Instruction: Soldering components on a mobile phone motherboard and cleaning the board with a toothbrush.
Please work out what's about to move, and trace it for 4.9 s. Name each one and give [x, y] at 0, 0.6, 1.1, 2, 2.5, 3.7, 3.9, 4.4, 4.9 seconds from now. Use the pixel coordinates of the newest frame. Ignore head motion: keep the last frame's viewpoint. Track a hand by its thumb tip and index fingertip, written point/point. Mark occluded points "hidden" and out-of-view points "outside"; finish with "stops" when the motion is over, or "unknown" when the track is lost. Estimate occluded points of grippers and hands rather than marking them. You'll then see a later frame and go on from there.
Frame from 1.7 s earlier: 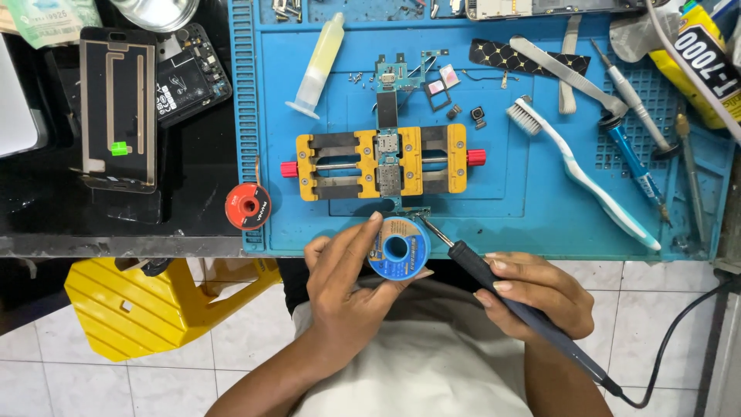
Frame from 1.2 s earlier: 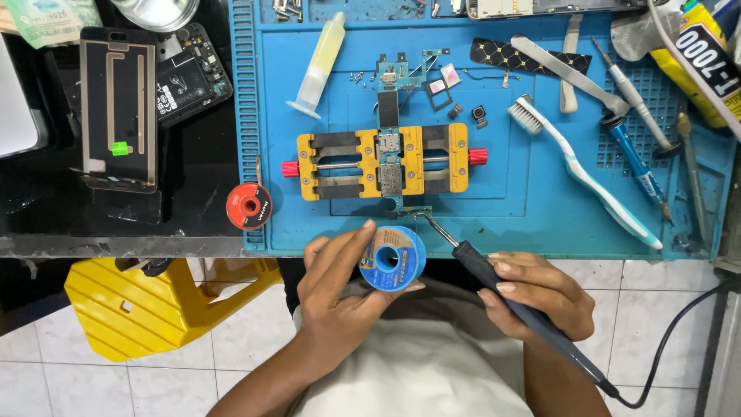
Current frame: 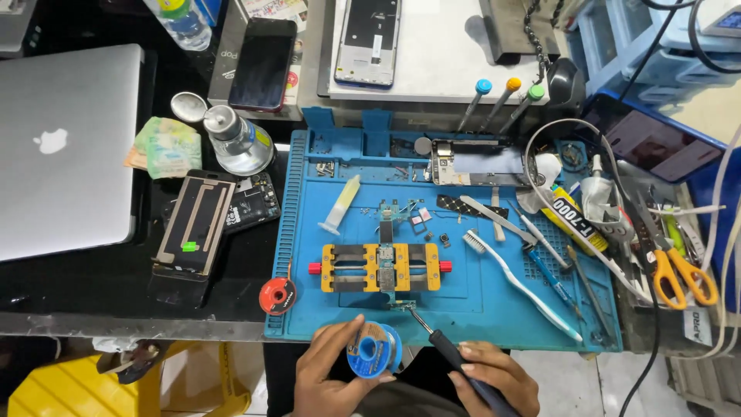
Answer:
dark-handled soldering iron: [471, 374] [469, 377] [479, 391] [482, 395] [476, 393] stops
left hand: [392, 377]/[358, 316] [388, 381]/[357, 318] [389, 383]/[356, 323] [381, 386]/[352, 328] stops
right hand: [449, 376]/[463, 366] [446, 379]/[461, 372] [452, 379]/[465, 374] [460, 385]/[476, 380] [452, 381]/[469, 377] stops

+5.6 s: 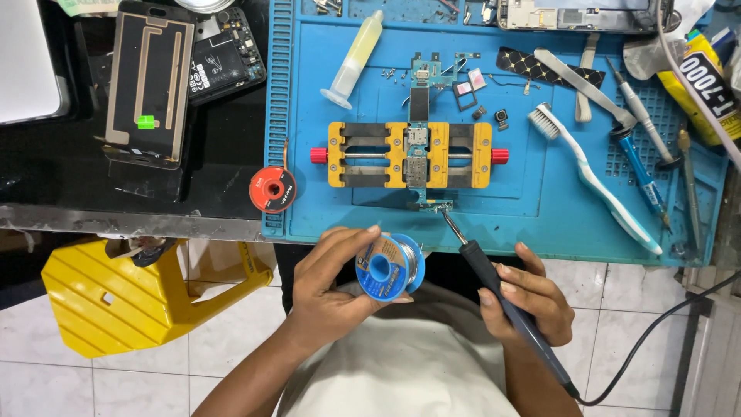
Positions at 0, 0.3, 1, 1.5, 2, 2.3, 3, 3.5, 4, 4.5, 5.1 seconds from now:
blue solder wire spool: [388, 266] [388, 266] [389, 268] [388, 266] [388, 268] [387, 267] [388, 267] [389, 267] [388, 268] [393, 263] [425, 238]
dark-handled soldering iron: [511, 305] [511, 305] [510, 305] [510, 305] [509, 305] [506, 304] [508, 306] [509, 303] [511, 305] [515, 306] [527, 309]
left hand: [406, 299]/[373, 231] [406, 298]/[372, 230] [407, 300]/[373, 232] [408, 301]/[372, 233] [406, 300]/[373, 233] [408, 302]/[373, 232] [407, 301]/[371, 232] [408, 301]/[372, 232] [408, 301]/[372, 232] [415, 291]/[378, 230] [448, 264]/[411, 208]
right hand: [484, 292]/[506, 290] [484, 292]/[507, 291] [484, 294]/[507, 291] [486, 294]/[507, 291] [485, 294]/[506, 291] [483, 294]/[504, 292] [484, 296]/[506, 293] [482, 293]/[505, 290] [488, 294]/[510, 291] [493, 295]/[513, 293] [505, 299]/[524, 292]

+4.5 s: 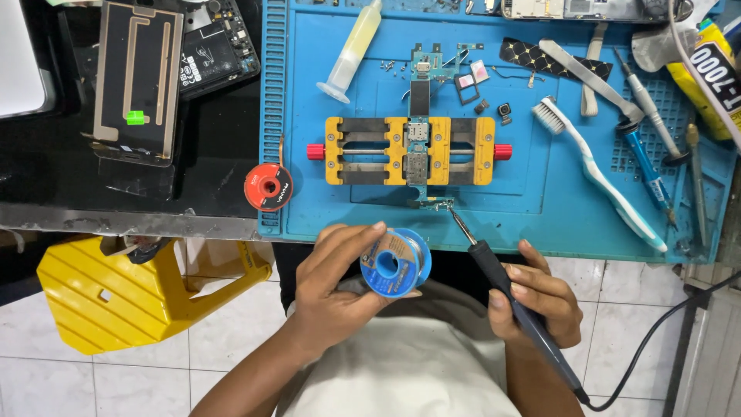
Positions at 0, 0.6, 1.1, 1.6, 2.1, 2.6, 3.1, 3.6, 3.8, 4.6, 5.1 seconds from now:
blue solder wire spool: [394, 262] [426, 237] [429, 236] [425, 284] [432, 289] [404, 250] [397, 247] stops
dark-handled soldering iron: [518, 305] [530, 308] [533, 309] [585, 308] [542, 266] [563, 296] [544, 310] stops
left hand: [416, 291]/[378, 229] [449, 262]/[412, 206] [446, 260]/[413, 203] [449, 319]/[412, 238] [444, 312]/[420, 249] [423, 267]/[377, 228] [417, 258]/[371, 224] [416, 253]/[369, 221] [416, 255]/[368, 220] [418, 253]/[370, 218] [421, 252]/[372, 216]
right hand: [495, 294]/[516, 292] [507, 298]/[527, 290] [501, 296]/[526, 290] [554, 316]/[586, 298] [488, 278]/[522, 256] [552, 304]/[563, 270] [530, 304]/[538, 286] [526, 300]/[535, 283] stops

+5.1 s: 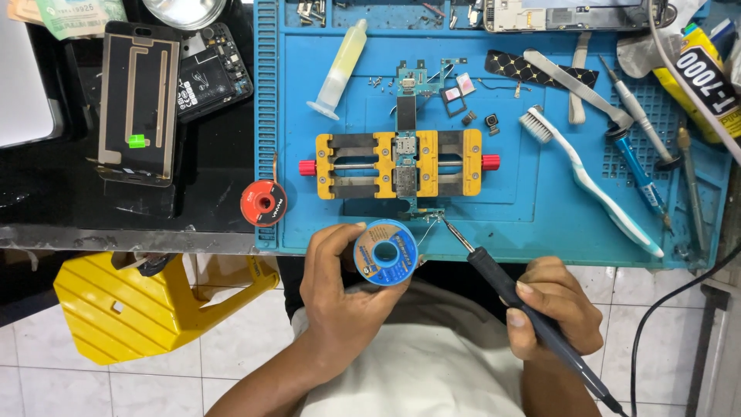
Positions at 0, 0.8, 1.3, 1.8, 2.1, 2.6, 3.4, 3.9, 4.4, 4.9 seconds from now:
blue solder wire spool: [386, 253] [388, 250] [390, 249] [387, 250] [387, 249] [386, 250] [390, 247] [382, 249] [369, 249] [365, 248]
dark-handled soldering iron: [530, 314] [525, 313] [526, 313] [527, 315] [527, 313] [526, 312] [527, 314] [526, 312] [518, 309] [508, 311]
left hand: [411, 262]/[360, 229] [408, 260]/[361, 227] [414, 258]/[364, 225] [412, 260]/[361, 227] [411, 260]/[361, 227] [415, 260]/[361, 227] [416, 259]/[364, 224] [414, 260]/[355, 228] [401, 265]/[341, 221] [398, 268]/[339, 222]
right hand: [516, 307]/[525, 291] [509, 304]/[518, 290] [509, 305]/[518, 290] [512, 307]/[520, 292] [512, 306]/[520, 291] [512, 304]/[521, 289] [514, 307]/[521, 290] [512, 306]/[521, 289] [507, 305]/[516, 288] [498, 308]/[507, 294]

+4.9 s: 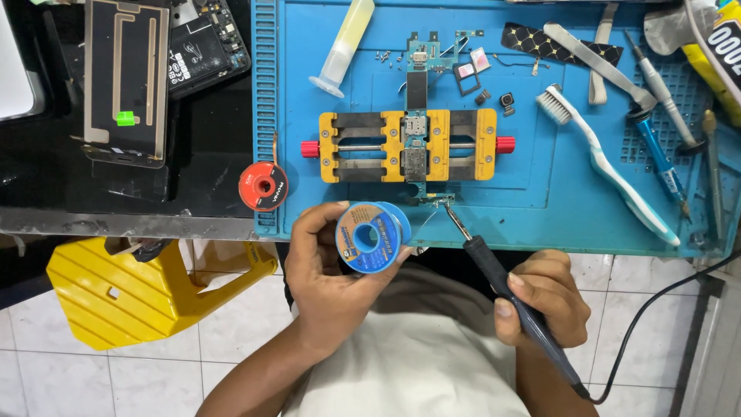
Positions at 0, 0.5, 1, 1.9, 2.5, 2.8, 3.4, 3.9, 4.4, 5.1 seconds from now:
blue solder wire spool: [370, 236] [370, 237] [380, 237] [388, 231] [386, 233] [380, 236] stops
left hand: [405, 257]/[343, 208] [405, 257]/[342, 208] [412, 254]/[353, 210] [411, 239]/[362, 207] [417, 244]/[358, 209] [415, 250]/[349, 211] stops

